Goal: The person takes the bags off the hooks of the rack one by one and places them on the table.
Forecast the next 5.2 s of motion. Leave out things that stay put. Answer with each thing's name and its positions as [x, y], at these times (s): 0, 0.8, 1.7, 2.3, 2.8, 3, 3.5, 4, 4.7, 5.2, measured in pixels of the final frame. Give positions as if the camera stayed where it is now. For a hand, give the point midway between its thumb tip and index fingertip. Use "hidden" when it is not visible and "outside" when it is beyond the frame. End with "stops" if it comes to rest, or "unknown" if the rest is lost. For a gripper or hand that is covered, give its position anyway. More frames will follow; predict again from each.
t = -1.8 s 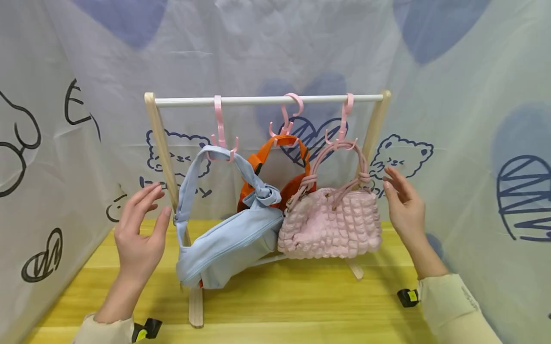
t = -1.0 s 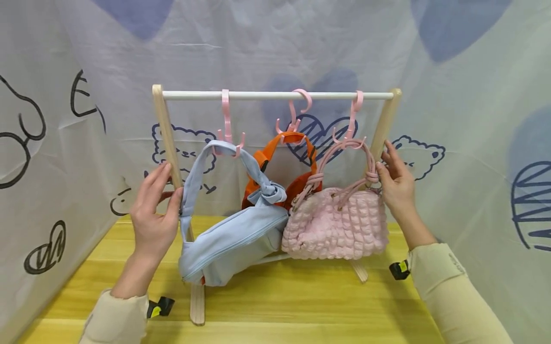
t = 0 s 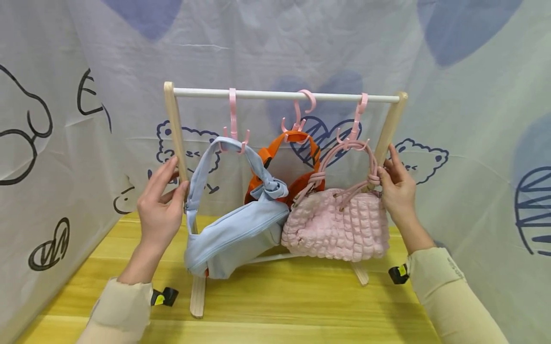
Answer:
wooden rack with white rails: [285, 96] [293, 95] [295, 94] stops
left hand: [186, 172] [184, 168] [185, 165] [185, 168] [186, 170] [187, 172] [191, 172] [204, 152] [230, 107] [236, 101]
right hand: [378, 157] [376, 157] [375, 157] [375, 158] [378, 157] [378, 159] [383, 162] [372, 159] [337, 148] [304, 151]

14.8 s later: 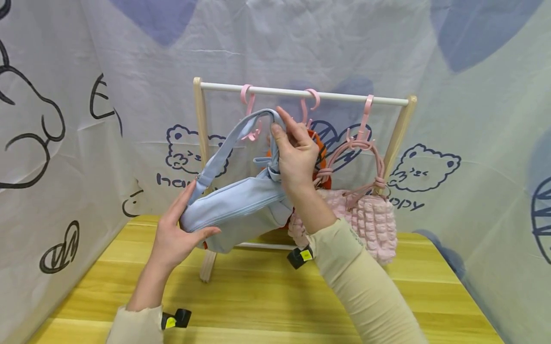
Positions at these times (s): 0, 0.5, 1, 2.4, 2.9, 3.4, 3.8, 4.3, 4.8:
light blue shoulder bag: [238, 214] [232, 218] [228, 227] [223, 230] [212, 235] [194, 244] [177, 251] [158, 255] [150, 259]
left hand: [209, 205] [204, 208] [197, 208] [189, 206] [180, 209] [159, 216] [141, 218] [132, 216] [133, 214]
right hand: [275, 119] [275, 126] [265, 142] [260, 201] [251, 207] [233, 214] [218, 219] [203, 225] [195, 230]

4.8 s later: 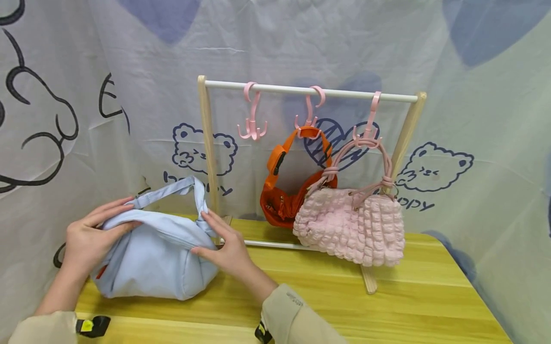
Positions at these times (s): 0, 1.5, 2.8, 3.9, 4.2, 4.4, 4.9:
light blue shoulder bag: [156, 256] [154, 266] [154, 271] [146, 272] stops
left hand: [140, 212] [150, 219] [149, 229] [150, 226] [157, 226] [165, 224] [190, 222]
right hand: [200, 228] [202, 234] [196, 247] [213, 235] [219, 232] [226, 229] [255, 226]

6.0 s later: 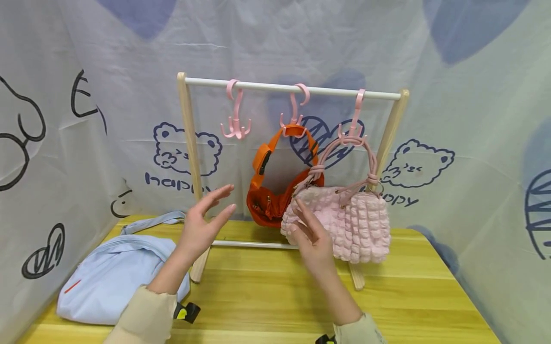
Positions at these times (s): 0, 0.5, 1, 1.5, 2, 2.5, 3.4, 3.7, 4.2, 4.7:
left hand: [234, 195] [253, 179] [266, 158] [276, 145] [278, 139] [277, 139] [277, 140] [276, 140] [273, 137] [273, 130]
right hand: [293, 211] [308, 188] [314, 156] [313, 121] [305, 106] [298, 98] stops

